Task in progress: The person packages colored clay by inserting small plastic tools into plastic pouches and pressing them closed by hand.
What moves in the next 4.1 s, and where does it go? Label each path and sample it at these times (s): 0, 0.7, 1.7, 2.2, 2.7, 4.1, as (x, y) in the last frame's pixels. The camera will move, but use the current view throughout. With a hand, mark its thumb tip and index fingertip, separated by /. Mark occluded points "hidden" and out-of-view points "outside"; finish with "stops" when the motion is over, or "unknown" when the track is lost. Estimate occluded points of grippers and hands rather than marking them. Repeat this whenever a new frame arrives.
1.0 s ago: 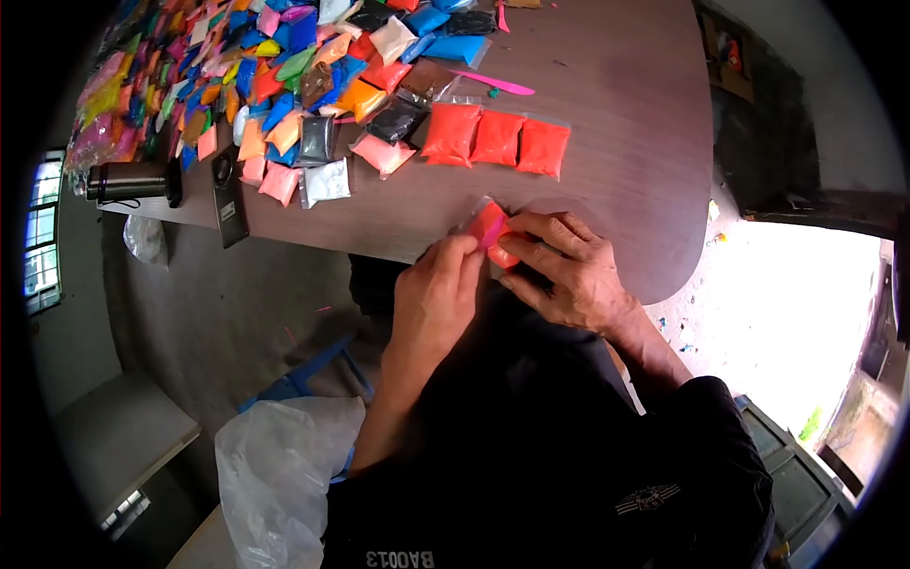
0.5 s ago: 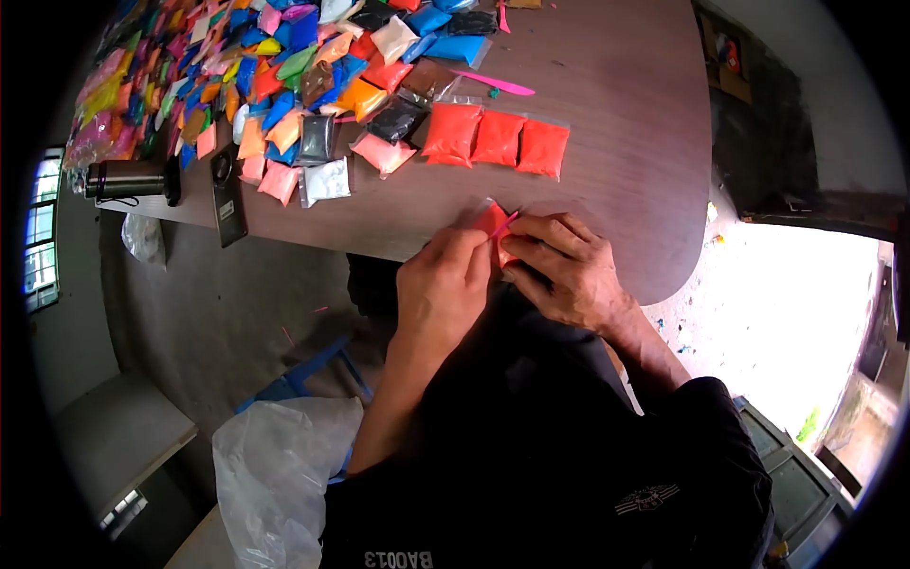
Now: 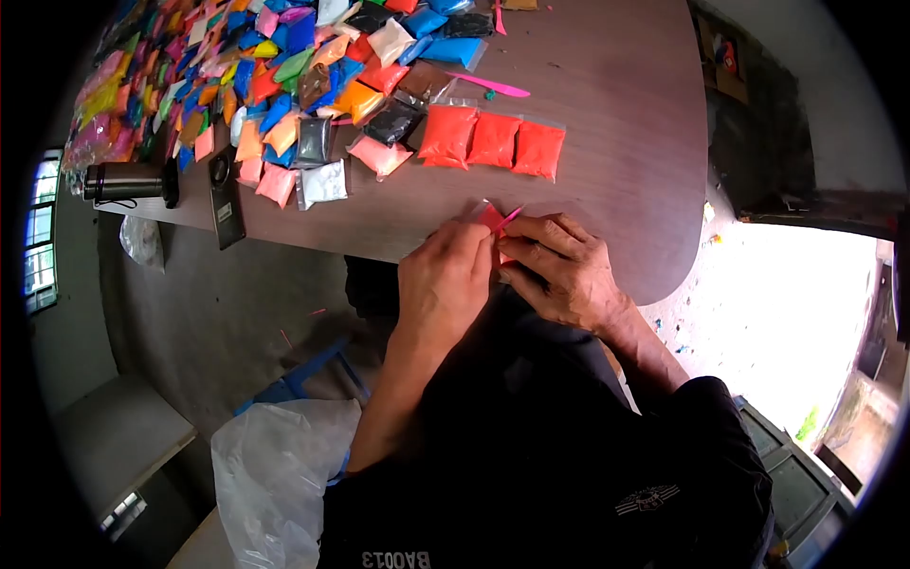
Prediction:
pink plastic clay tool: (505, 222) (456, 218) (445, 229) (442, 241) (496, 240) (489, 232)
left hand: (483, 236)/(480, 233) (443, 233)/(440, 236) (432, 245)/(425, 247) (430, 260)/(423, 259) (481, 253)/(475, 252) (473, 248)/(466, 245)
right hand: (515, 269)/(509, 246) (511, 267)/(506, 244) (508, 279)/(504, 250) (525, 249)/(524, 235) (519, 259)/(521, 242) (519, 253)/(517, 234)

